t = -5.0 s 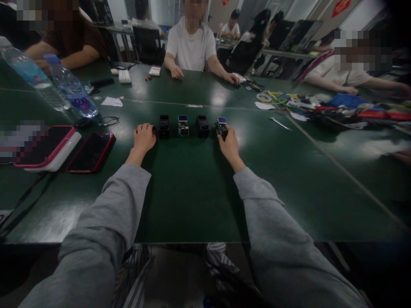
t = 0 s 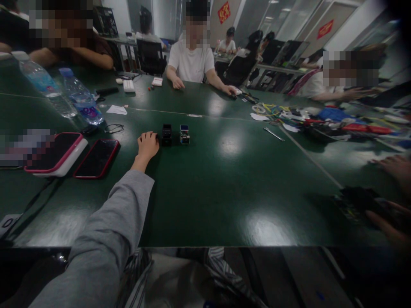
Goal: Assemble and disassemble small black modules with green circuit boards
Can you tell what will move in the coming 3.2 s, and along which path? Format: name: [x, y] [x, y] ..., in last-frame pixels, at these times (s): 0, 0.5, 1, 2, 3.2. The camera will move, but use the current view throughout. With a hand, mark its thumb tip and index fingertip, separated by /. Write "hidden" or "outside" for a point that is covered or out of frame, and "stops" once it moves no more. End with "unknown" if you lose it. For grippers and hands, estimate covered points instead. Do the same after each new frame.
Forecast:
black module casing: hidden hidden [324, 194] [172, 156] [172, 157]

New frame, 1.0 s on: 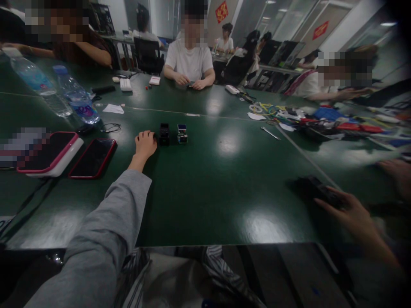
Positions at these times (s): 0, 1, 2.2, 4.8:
black module casing: [319, 192] [170, 155] stops
green circuit board with small screen: [182, 133] [182, 133] [185, 137] [340, 205]
right hand: [318, 199]/[323, 189] [180, 157]/[176, 148] [189, 149]/[189, 142] [281, 161]/[285, 152]

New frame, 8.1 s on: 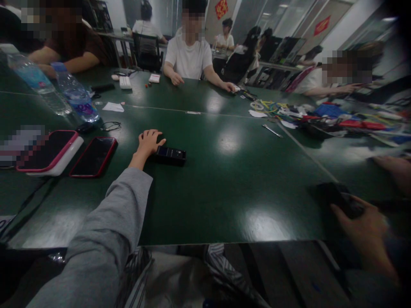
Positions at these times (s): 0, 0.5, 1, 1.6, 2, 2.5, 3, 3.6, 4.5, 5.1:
black module casing: hidden [234, 148] [193, 143] stops

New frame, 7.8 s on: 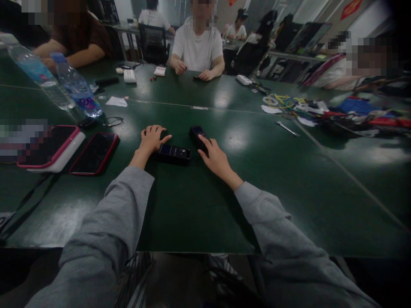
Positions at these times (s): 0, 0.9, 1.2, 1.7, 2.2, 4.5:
black module casing: [175, 153] [175, 153] [175, 153] [175, 153] [175, 153] [189, 143]
black module casing: [199, 139] [227, 133] stops
right hand: [201, 150]/[200, 135] [225, 143]/[228, 130] [225, 144]/[227, 131] [224, 144]/[227, 131] [224, 145]/[227, 131] [198, 152]/[190, 140]

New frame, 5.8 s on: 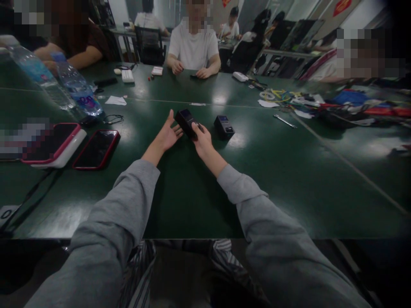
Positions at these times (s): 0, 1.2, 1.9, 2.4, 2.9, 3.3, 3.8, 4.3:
green circuit board with small screen: hidden [178, 126] [178, 125] [182, 125] [185, 128] stops
black module casing: [188, 124] [205, 116] [197, 124] [204, 124] stops
left hand: [183, 112]/[185, 115] [165, 112]/[180, 117] [167, 112]/[183, 118] [176, 111]/[187, 119] [182, 116]/[182, 115] [193, 123]/[189, 116] [194, 125]/[190, 117] [194, 133]/[191, 120]
right hand: [193, 122]/[194, 122] [202, 121]/[213, 108] [192, 126]/[196, 114] [186, 136]/[184, 122] [186, 137]/[187, 130] [185, 138]/[187, 128] [185, 139]/[184, 128] [202, 133]/[201, 121]

